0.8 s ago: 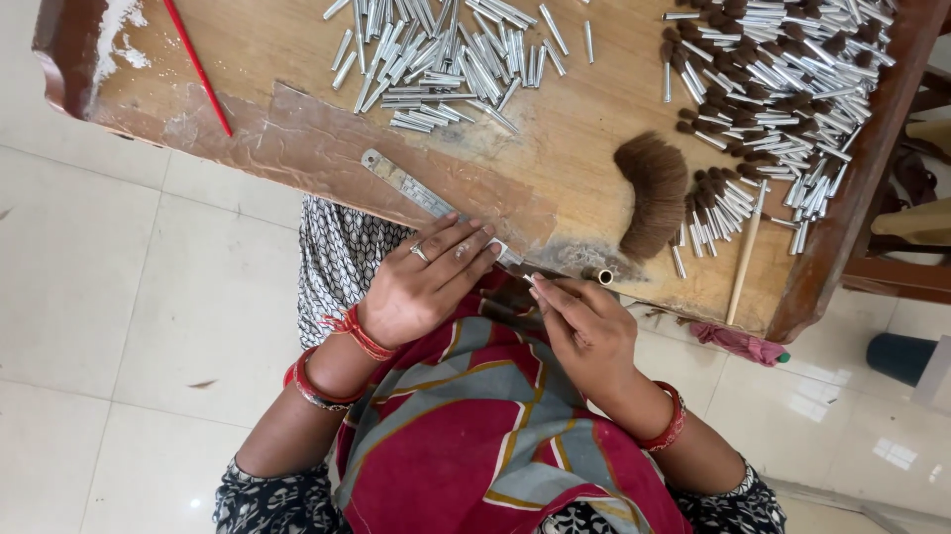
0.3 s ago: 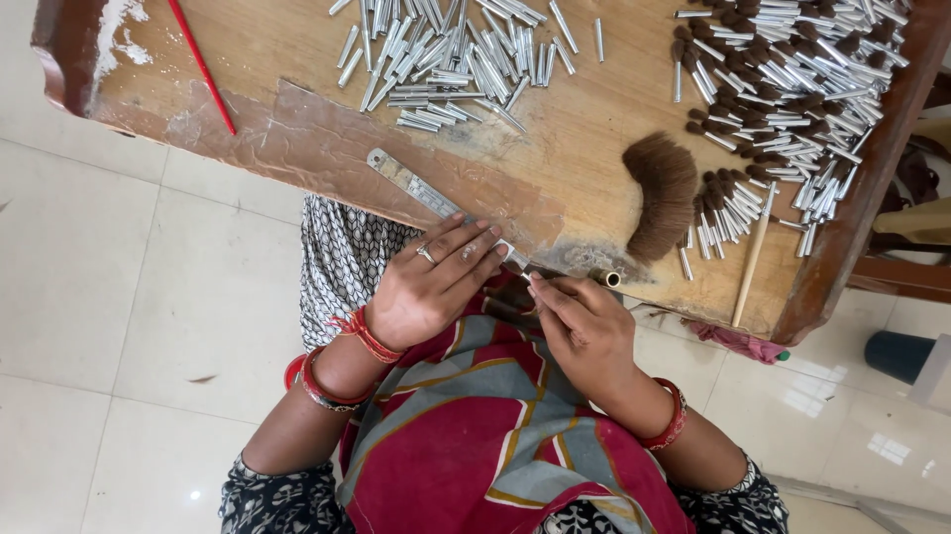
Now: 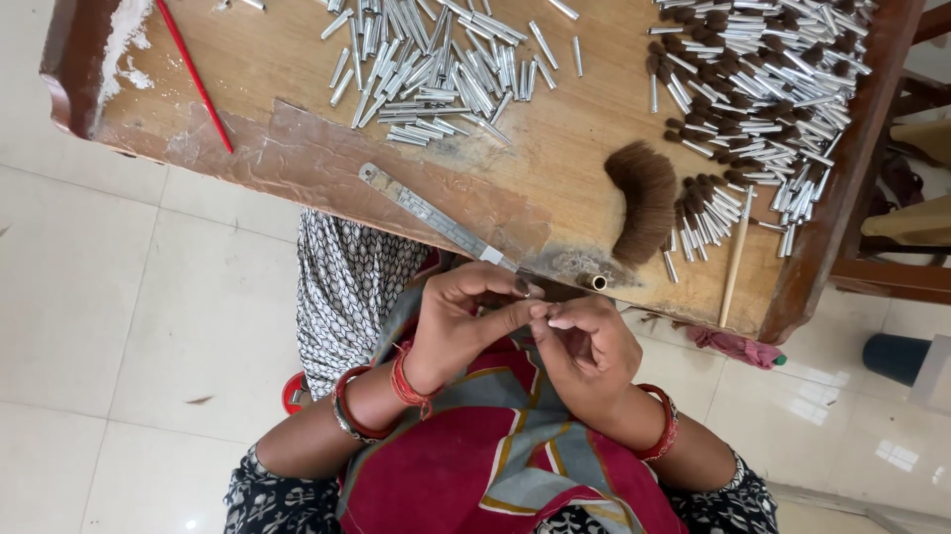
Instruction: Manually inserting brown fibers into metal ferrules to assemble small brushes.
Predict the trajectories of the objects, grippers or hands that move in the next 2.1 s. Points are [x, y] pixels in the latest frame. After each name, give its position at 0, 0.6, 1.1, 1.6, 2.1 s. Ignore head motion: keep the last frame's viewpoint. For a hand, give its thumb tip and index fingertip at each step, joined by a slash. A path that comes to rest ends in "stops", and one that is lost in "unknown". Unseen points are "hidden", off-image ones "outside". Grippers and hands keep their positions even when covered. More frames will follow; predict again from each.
small brush with metal ferrule and brown fibers: [544, 313] [571, 316] [576, 321] [655, 282] [677, 237]
left hand: [534, 313]/[530, 293] [568, 338]/[565, 325] [573, 341]/[573, 329] [605, 300]/[606, 281] [647, 154]/[627, 132]
right hand: [538, 318]/[562, 318] [586, 319]/[581, 313] [586, 317]/[584, 316] [675, 281]/[678, 277] [684, 256]/[696, 251]

